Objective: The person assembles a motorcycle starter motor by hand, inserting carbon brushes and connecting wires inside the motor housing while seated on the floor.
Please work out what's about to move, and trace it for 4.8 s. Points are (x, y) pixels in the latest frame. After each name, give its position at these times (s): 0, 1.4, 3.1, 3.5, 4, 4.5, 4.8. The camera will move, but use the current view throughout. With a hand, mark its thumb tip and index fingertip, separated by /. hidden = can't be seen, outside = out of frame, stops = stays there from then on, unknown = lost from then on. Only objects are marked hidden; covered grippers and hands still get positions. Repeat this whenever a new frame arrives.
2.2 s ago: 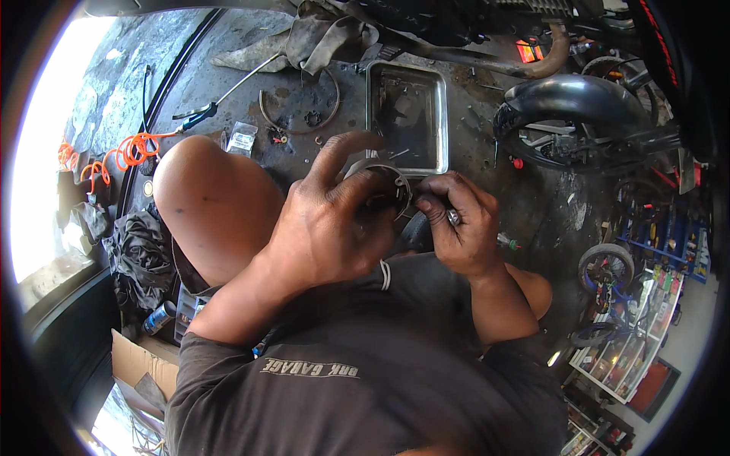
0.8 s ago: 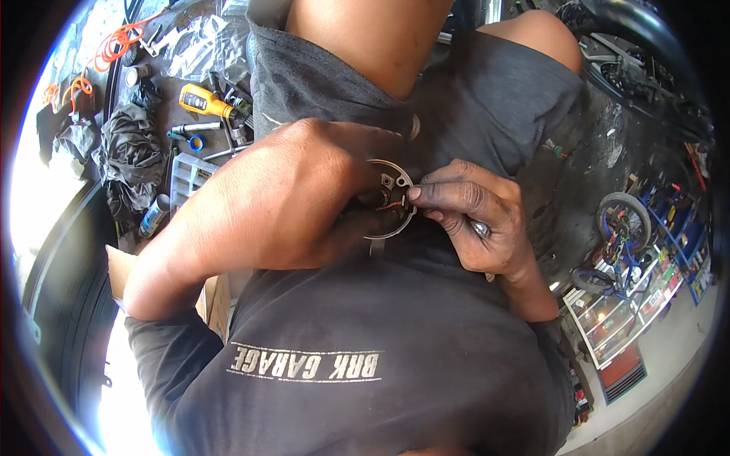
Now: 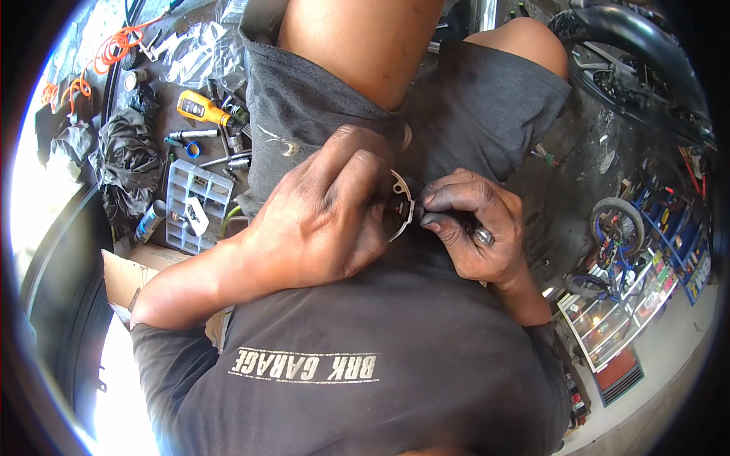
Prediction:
round metal starter motor end cap: (384, 205) (381, 218) (393, 223) (392, 218) (396, 212) stops
slim metal hand tool: (482, 235) (473, 237) (474, 256) (479, 252) (484, 249) stops
left hand: (361, 208)/(381, 172) (369, 223)/(372, 197) (389, 240)/(407, 216) (385, 234)/(405, 212) (386, 223)/(400, 201) (385, 229)/(400, 206) (391, 225)/(404, 203)
right hand: (422, 219)/(432, 202) (430, 228)/(436, 213) (454, 236)/(422, 226) (457, 235)/(422, 222) (453, 230)/(424, 215) (444, 227)/(423, 212) (442, 225)/(434, 209)

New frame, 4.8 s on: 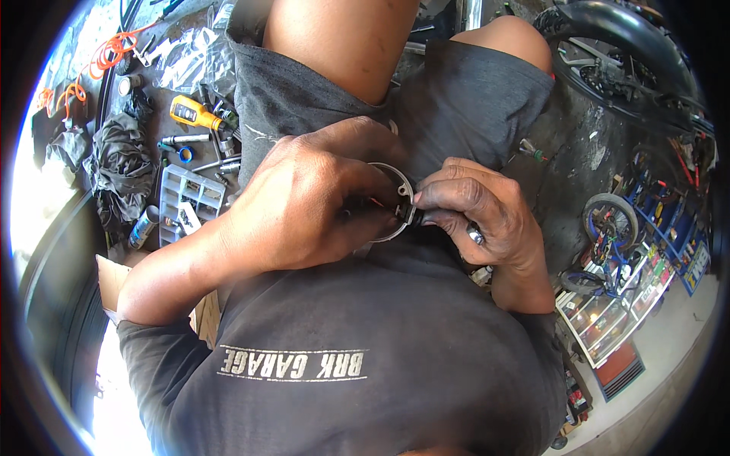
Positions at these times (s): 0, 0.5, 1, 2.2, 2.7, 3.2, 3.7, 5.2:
round metal starter motor end cap: (379, 202) (373, 197) (368, 195) (359, 205) (363, 207) (367, 207) (380, 210) (376, 203)
slim metal hand tool: (474, 235) (473, 238) (473, 245) (458, 243) (459, 234) (461, 234) (470, 234) (468, 216)
left hand: (377, 217)/(389, 195) (374, 212)/(385, 194) (377, 213)/(383, 195) (377, 226)/(370, 205) (377, 226)/(374, 208) (377, 228)/(379, 207) (384, 231)/(390, 207) (383, 255)/(392, 211)

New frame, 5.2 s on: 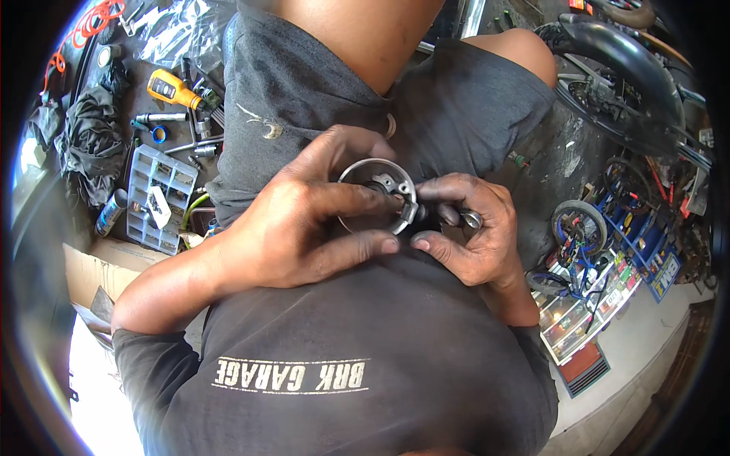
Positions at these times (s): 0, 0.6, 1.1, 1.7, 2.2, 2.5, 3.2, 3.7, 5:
round metal starter motor end cap: (378, 199) (382, 194) (386, 193) (392, 199) (388, 197) (388, 198) (383, 199) (369, 196) (386, 189)
slim metal hand tool: (470, 219) (469, 206) (466, 204) (467, 208) (471, 221) (471, 223) (463, 224) (469, 214) hidden
left hand: (384, 255)/(397, 210) (391, 245)/(400, 194) (391, 232)/(401, 188) (374, 216)/(386, 194) (375, 214)/(383, 190) (378, 213)/(386, 189) (379, 212)/(390, 191) (373, 212)/(379, 194) (369, 200)/(385, 180)
right hand: (420, 230)/(428, 200) (431, 214)/(439, 191) (429, 213)/(435, 191) (422, 221)/(431, 190) (425, 217)/(434, 203) (429, 218)/(438, 202) (414, 227)/(425, 193) (417, 207)/(416, 196) (432, 209)/(403, 196)

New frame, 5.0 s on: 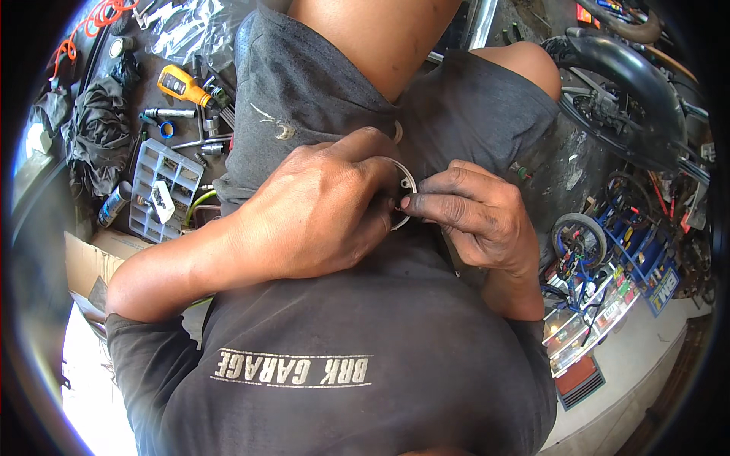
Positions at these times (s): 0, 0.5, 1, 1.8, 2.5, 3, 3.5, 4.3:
round metal starter motor end cap: (391, 195) (393, 190) (396, 197) (388, 189) (382, 186) (377, 188) stops
slim metal hand tool: hidden (468, 226) hidden hidden hidden (472, 246) hidden hidden
left hand: (374, 205)/(391, 185) (382, 199)/(393, 182) (388, 202)/(391, 184) (385, 203)/(390, 181) (382, 194)/(389, 176) (385, 209)/(385, 182) (384, 208)/(374, 192) (386, 208)/(384, 185)

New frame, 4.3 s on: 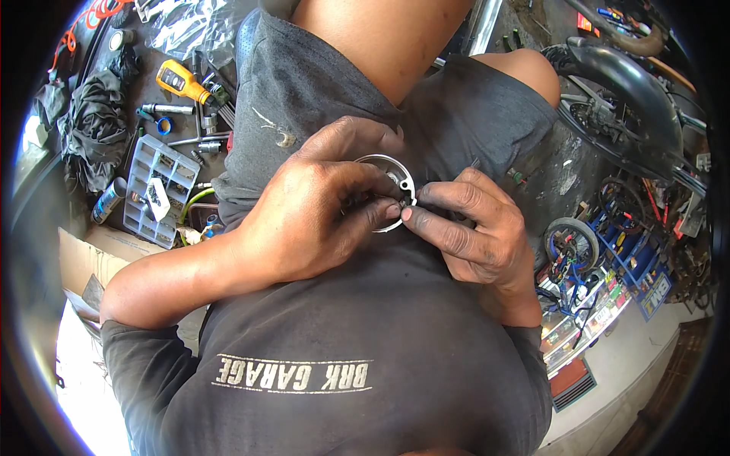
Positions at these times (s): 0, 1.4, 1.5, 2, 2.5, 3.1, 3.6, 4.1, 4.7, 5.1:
round metal starter motor end cap: (379, 194) (385, 199) (387, 200) (384, 201) (384, 208) (384, 208) (385, 206) (378, 204) (371, 214) (368, 213)
slim metal hand tool: hidden (472, 216) (469, 216) (471, 244) (474, 250) (459, 220) (477, 244) (478, 243) (462, 255) (462, 243)
left hand: (390, 213)/(389, 190) (389, 213)/(391, 190) (391, 213)/(394, 193) (387, 211)/(387, 193) (392, 219)/(389, 202) (388, 216)/(390, 198) (388, 219)/(393, 198) (384, 217)/(386, 196) (380, 260)/(385, 217) (379, 262)/(383, 213)
right hand: (432, 229)/(410, 210) (431, 228)/(418, 211) (429, 232)/(408, 217) (427, 225)/(422, 211) (429, 226)/(432, 208) (421, 236)/(400, 227) (428, 221)/(434, 203) (425, 222)/(437, 203) (419, 233)/(429, 222) (418, 229)/(428, 214)

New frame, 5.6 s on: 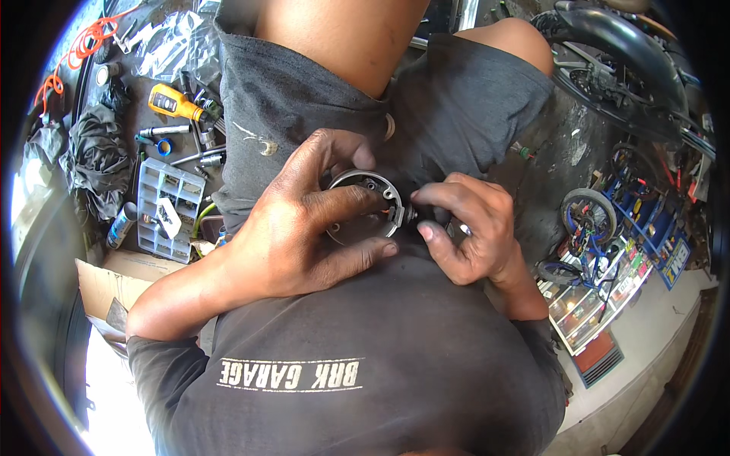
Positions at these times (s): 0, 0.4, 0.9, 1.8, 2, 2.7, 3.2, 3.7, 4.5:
round metal starter motor end cap: (364, 210) (365, 207) (370, 201) (364, 203) (362, 204) (355, 191) (358, 160) (428, 35) (428, 58)
slim metal hand tool: (464, 228) (461, 229) (457, 214) (453, 207) (454, 210) (445, 219) hidden hidden hidden
left hand: (381, 255)/(381, 206) (383, 252)/(381, 203) (388, 248)/(386, 197) (379, 246)/(381, 203) (378, 248)/(378, 203) (371, 231)/(377, 188) (370, 198)/(387, 157) (449, 104)/(441, 68) (459, 139)/(456, 90)
right hand: (423, 227)/(423, 204) (425, 217)/(428, 200) (420, 208)/(425, 199) (421, 209)/(424, 200) (419, 209)/(422, 199) (417, 205)/(423, 196) (422, 184)/(423, 177) (508, 166)/(507, 148) (499, 132)/(525, 111)

